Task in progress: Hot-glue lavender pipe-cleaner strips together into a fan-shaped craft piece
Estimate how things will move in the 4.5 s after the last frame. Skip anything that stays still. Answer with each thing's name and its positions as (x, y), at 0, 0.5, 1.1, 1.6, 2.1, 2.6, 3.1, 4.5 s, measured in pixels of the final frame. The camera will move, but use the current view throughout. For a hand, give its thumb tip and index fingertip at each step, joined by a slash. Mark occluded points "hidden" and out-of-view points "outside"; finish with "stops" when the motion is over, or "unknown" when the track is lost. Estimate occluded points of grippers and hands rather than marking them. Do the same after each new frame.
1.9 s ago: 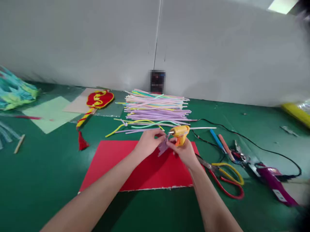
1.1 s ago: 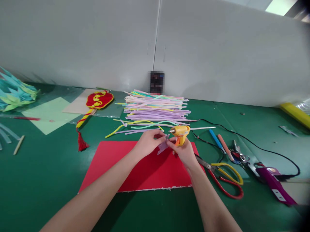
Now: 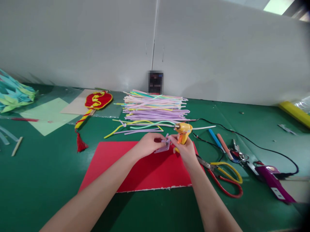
yellow hot glue gun: (184, 131) (187, 131) (192, 133) (188, 132) (186, 134) (185, 134) (184, 134) (188, 130)
lavender pipe-cleaner fan piece: (165, 142) (164, 138) (166, 134) (160, 127) (164, 133) (162, 134) (162, 132) (153, 122)
left hand: (166, 143)/(167, 144) (164, 143)/(165, 135) (169, 138)/(168, 135) (161, 131)/(162, 128) (167, 139)/(168, 135) (167, 139)/(167, 140) (165, 137)/(167, 134) (156, 128)/(158, 127)
right hand: (171, 137)/(173, 137) (173, 137)/(176, 137) (177, 135)/(183, 139) (175, 135)/(181, 138) (174, 137)/(175, 138) (173, 137)/(175, 139) (172, 137)/(174, 139) (175, 136)/(182, 136)

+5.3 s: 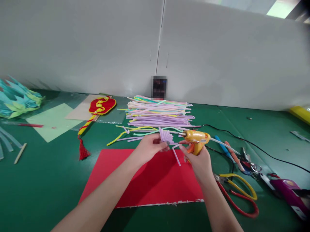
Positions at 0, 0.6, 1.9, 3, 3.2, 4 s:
lavender pipe-cleaner fan piece: (166, 136) (169, 141) (159, 129) stops
left hand: (169, 144)/(171, 144) (174, 148)/(176, 144) (159, 136)/(162, 136) stops
right hand: (180, 146)/(185, 143) (179, 147)/(185, 145) (184, 146)/(190, 143) stops

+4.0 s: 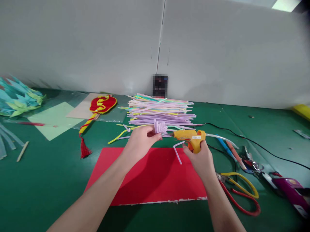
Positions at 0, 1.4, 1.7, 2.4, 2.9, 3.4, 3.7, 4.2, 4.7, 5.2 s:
yellow hot glue gun: (192, 137) (182, 152) stops
lavender pipe-cleaner fan piece: (160, 127) (171, 138) (171, 138) (171, 139) (171, 139) (171, 140) (166, 136) (144, 116) (145, 117) (143, 116)
left hand: (161, 135)/(163, 135) (175, 145)/(177, 141) (175, 145)/(178, 142) (175, 145)/(178, 143) (175, 146)/(176, 143) (175, 145)/(175, 144) (169, 140)/(169, 139) (148, 121)/(150, 119) (146, 122)/(150, 119) (144, 119)/(148, 117)
right hand: (185, 145)/(192, 143) (184, 144)/(183, 145) (185, 144)/(183, 145) (184, 144)/(183, 145) (184, 145)/(184, 145) (185, 145)/(184, 145) (190, 134)/(186, 131) (156, 91)/(172, 87) (154, 91)/(168, 87) (155, 91)/(168, 87)

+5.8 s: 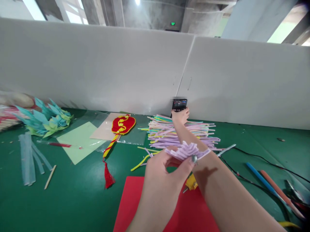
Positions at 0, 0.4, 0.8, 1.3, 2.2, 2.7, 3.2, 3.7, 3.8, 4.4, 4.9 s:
lavender pipe-cleaner fan piece: (187, 152) (190, 154) (195, 156) (194, 157) (201, 170) (199, 169) (199, 169) stops
left hand: (192, 158)/(193, 153) (194, 160)/(196, 156) (202, 163)/(202, 160) (199, 162)/(199, 161) (212, 179)/(209, 172) (209, 177)/(207, 172) (209, 178)/(206, 175) (209, 178)/(206, 173) (209, 178)/(206, 173) (209, 179)/(204, 173) (211, 180)/(206, 177)
right hand: (173, 111)/(186, 108) (173, 111)/(186, 107) (188, 117)/(195, 110) (221, 164)/(213, 158) (219, 174)/(213, 173) (217, 174)/(213, 174) stops

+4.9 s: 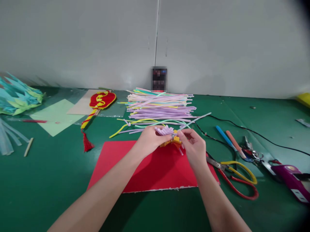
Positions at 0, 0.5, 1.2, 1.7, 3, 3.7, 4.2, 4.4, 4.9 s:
yellow hot glue gun: (174, 140) (174, 140) (174, 140) (174, 140) (174, 140) (174, 140) (174, 140) (172, 140) (188, 126)
lavender pipe-cleaner fan piece: (165, 131) (165, 131) (165, 130) (166, 130) (171, 131) (171, 130) (158, 119) stops
left hand: (173, 136)/(171, 135) (173, 136)/(171, 136) (171, 133)/(168, 135) (172, 132)/(170, 133) (171, 133)/(171, 133) (174, 134)/(173, 132) (160, 124)/(160, 120) (158, 123)/(159, 120) (158, 121)/(158, 120)
right hand: (179, 132)/(179, 134) (179, 133)/(178, 134) (181, 132)/(178, 133) (175, 135)/(174, 133) (178, 133)/(177, 132) (179, 131)/(177, 131) (177, 142)/(180, 139) (173, 145)/(178, 141) (186, 134)/(194, 129)

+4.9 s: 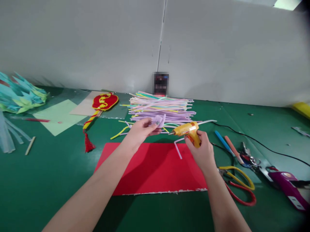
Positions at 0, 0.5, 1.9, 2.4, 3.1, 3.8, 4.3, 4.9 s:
yellow hot glue gun: (189, 130) (195, 127) (193, 127) (193, 127) (195, 127) (177, 139) (186, 141) (186, 141)
lavender pipe-cleaner fan piece: (158, 121) (164, 126) (166, 128) (166, 128) (166, 129) (165, 125) (175, 139) (174, 139)
left hand: (160, 124)/(159, 123) (164, 129)/(163, 129) (165, 130)/(165, 132) (166, 130)/(165, 132) (166, 131)/(167, 131) (165, 127)/(164, 128) (174, 140)/(175, 141) (174, 140)/(174, 142)
right hand: (186, 138)/(193, 133) (188, 136)/(194, 133) (189, 136)/(193, 133) (190, 136)/(193, 134) (192, 136)/(194, 133) (178, 143)/(182, 139) (186, 137)/(182, 134) (183, 139)/(181, 139)

